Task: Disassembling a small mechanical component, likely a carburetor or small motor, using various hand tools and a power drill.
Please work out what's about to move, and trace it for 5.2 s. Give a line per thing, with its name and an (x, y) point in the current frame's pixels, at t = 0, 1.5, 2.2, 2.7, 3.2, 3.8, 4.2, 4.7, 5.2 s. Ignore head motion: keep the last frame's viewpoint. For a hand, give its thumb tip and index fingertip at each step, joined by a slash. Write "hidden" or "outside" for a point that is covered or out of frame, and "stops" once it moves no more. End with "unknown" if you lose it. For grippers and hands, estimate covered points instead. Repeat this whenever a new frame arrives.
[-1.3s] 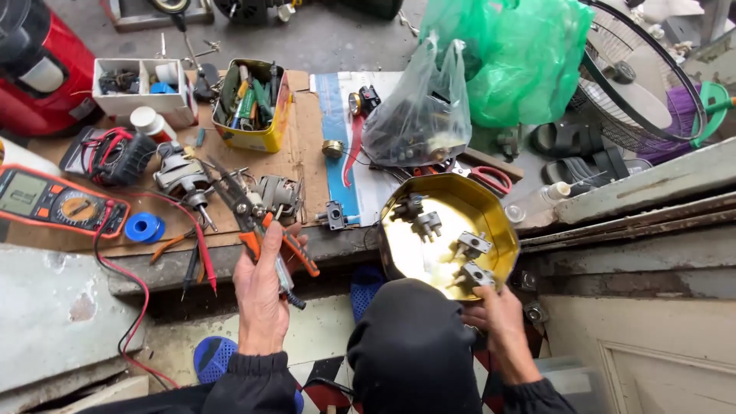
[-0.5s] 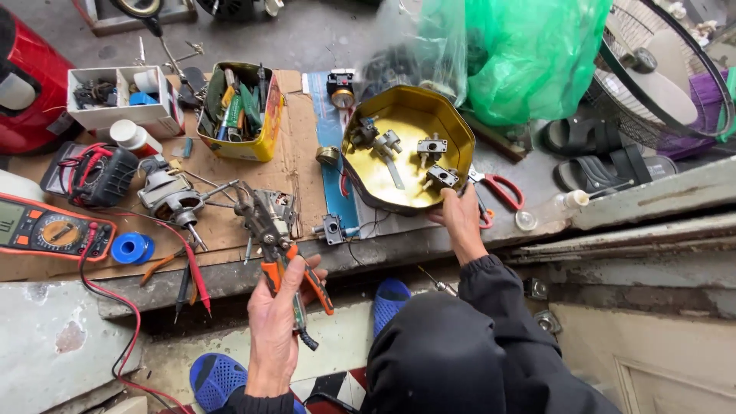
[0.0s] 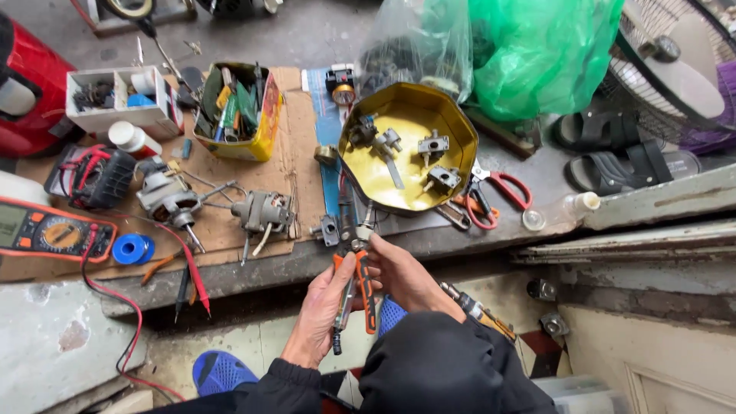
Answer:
orange-handled wire stripper: (351, 247) (223, 229) (231, 227) stops
clear-handled soldering iron: (348, 287) (320, 210) (257, 320) (337, 181) (344, 222) stops
small gray metal cap: (388, 141) (388, 141) (388, 141) (388, 141) (402, 147) (344, 209) (296, 280) (311, 250) (300, 284)
small metal gearbox with shaft: (443, 178) (443, 178) (443, 178) (443, 178) (443, 178) (443, 178) (443, 178) (451, 187) (356, 288)
left hand: (348, 260)/(369, 260) (225, 246)/(222, 247) (234, 302)/(247, 276) (226, 304)/(225, 243) (223, 249)/(226, 207) (346, 212)/(334, 195) (281, 259)/(300, 258) (320, 258)/(305, 246) (301, 267)/(293, 252)
right hand: (375, 236)/(362, 260) (314, 218)/(320, 228) (262, 325)/(256, 346) (350, 190)/(357, 172) (399, 154)/(412, 144) (334, 246)/(378, 177) (456, 184)/(458, 171) (453, 200)/(460, 186) (383, 266)/(380, 238)

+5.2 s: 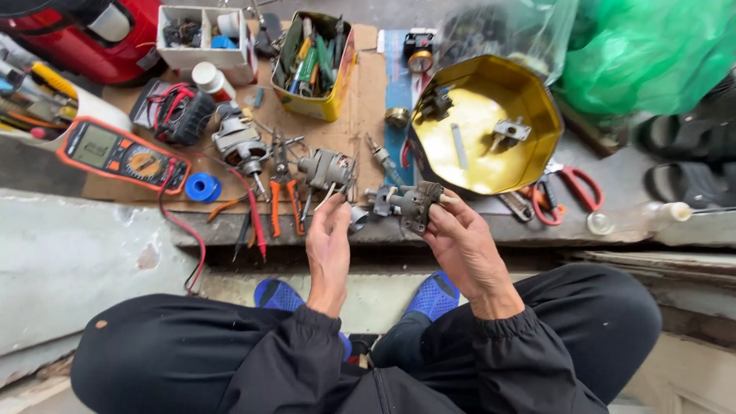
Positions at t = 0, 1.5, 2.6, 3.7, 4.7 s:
small metal gearbox with shaft: (420, 205) (371, 230) (375, 234) (374, 237) (369, 238)
left hand: (347, 207)/(340, 194) (358, 239)/(356, 224) (361, 237)/(358, 226) (357, 237)/(354, 223) (351, 236)/(352, 224)
right hand: (431, 210)/(429, 185) (381, 237)/(389, 214) (395, 226)/(392, 215) (394, 233)/(390, 225) (394, 234)/(389, 228)

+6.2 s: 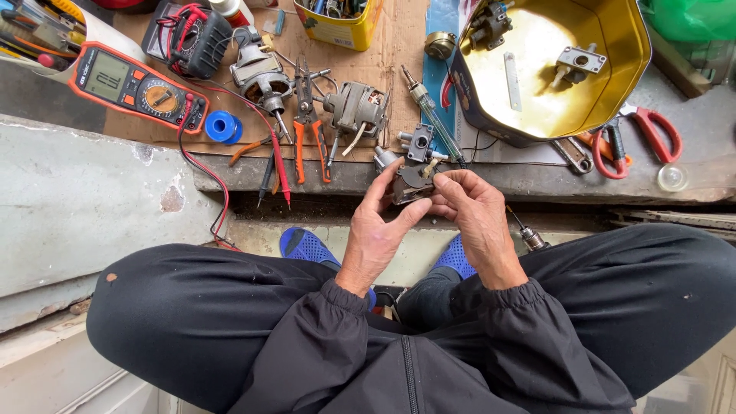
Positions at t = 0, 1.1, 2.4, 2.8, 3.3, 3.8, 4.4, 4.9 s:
small metal gearbox with shaft: (413, 183) (416, 182) (389, 181) (394, 180) (380, 179) (365, 167) (366, 155) (388, 150)
yellow and black cordless drill: (531, 238) (531, 238) (531, 238) (531, 238) (531, 238) (552, 248) (577, 259) (579, 286)
left hand: (433, 209)/(404, 163) (403, 189)/(398, 169) (385, 179)/(380, 166) (390, 178)/(387, 166) (373, 173)/(371, 166) (358, 159)/(354, 150) (366, 141)/(359, 136) (383, 145)/(379, 135)
right hand: (443, 178)/(439, 182) (440, 179)/(437, 175) (417, 186)/(413, 168) (416, 182)/(408, 167) (457, 168)/(455, 161) (661, 132)/(659, 111) (575, 273)/(587, 277) (531, 315)/(532, 320)

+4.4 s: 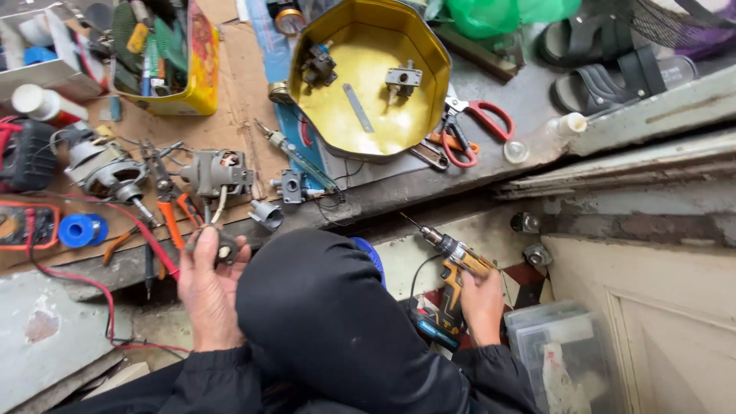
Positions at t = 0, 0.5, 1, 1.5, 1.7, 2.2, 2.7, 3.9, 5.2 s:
small metal gearbox with shaft: (219, 248) (233, 244) (230, 251) (162, 276) (135, 285) (159, 272) (157, 273) (165, 248) (211, 114)
yellow and black cordless drill: (465, 262) (479, 280) (461, 289) (402, 317) (372, 295) (361, 294) (361, 288) (364, 280) (348, 145)
left hand: (210, 239)/(207, 230) (221, 243)/(221, 230) (198, 262)/(215, 228) (199, 277)/(149, 259) (164, 289)/(110, 267) (169, 277)/(150, 253) (170, 279)/(151, 256) (188, 257)/(160, 237) (226, 117)/(204, 98)
right hand: (465, 277)/(478, 274) (450, 321)/(454, 324) unknown

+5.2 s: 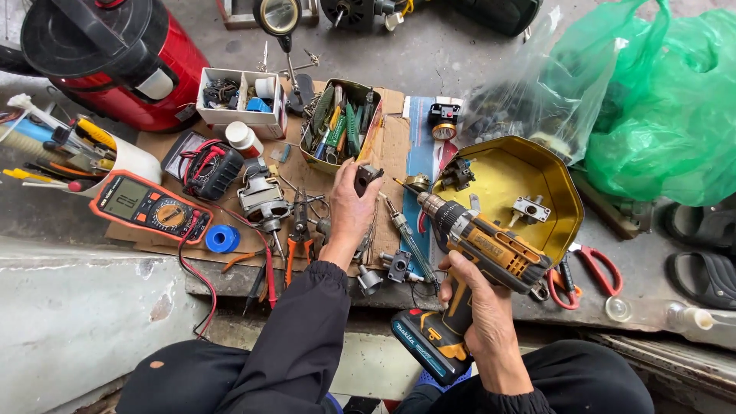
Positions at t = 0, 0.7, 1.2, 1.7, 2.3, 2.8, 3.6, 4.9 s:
small metal gearbox with shaft: (367, 178) (326, 189) (388, 236) (383, 266) (387, 256) (397, 243) (386, 252) (373, 253)
yellow and black cordless drill: (489, 247) (695, 248) outside (543, 389) hidden hidden hidden hidden
left hand: (378, 184)/(366, 165) (325, 187)/(323, 178) (387, 228)/(381, 225) (380, 250)/(374, 246) (360, 247)/(378, 231) (352, 255)/(362, 226) (361, 249)/(371, 242) (353, 248)/(366, 239)
right hand: (456, 259)/(459, 244) (633, 276)/(624, 247) outside (510, 374)/(511, 383) (392, 285)/(416, 226) (421, 250)/(417, 223) (396, 263)/(403, 227) (427, 242)/(413, 227)

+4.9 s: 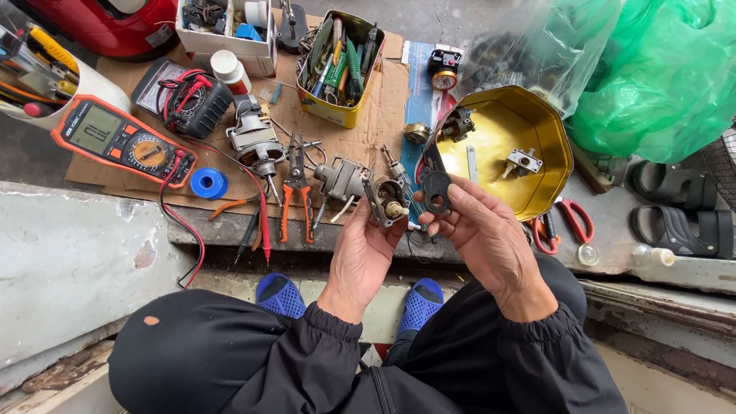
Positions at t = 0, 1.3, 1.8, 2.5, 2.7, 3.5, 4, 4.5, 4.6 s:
small metal gearbox with shaft: (388, 201) (380, 206) (380, 206) (377, 205) (341, 193) (351, 182) (372, 193) (424, 213) (434, 209)
dark metal cover plate: (435, 192) (437, 189) (437, 188) (438, 190) (476, 173) (464, 172) (458, 171) stops
left hand: (367, 195)/(379, 186) (363, 193)/(376, 177) (361, 194)/(371, 179) (355, 193)/(364, 181) (322, 189)/(332, 180) (335, 187)/(342, 184) (355, 193)/(361, 190) (407, 208)/(417, 197) (415, 206)/(424, 196)
right hand: (458, 189)/(440, 173) (461, 187)/(442, 172) (461, 187)/(444, 174) (457, 191)/(446, 178) (489, 176)/(484, 166) (463, 169)/(467, 167) (493, 188)/(496, 175) (412, 230)/(437, 207) (423, 223)/(446, 204)

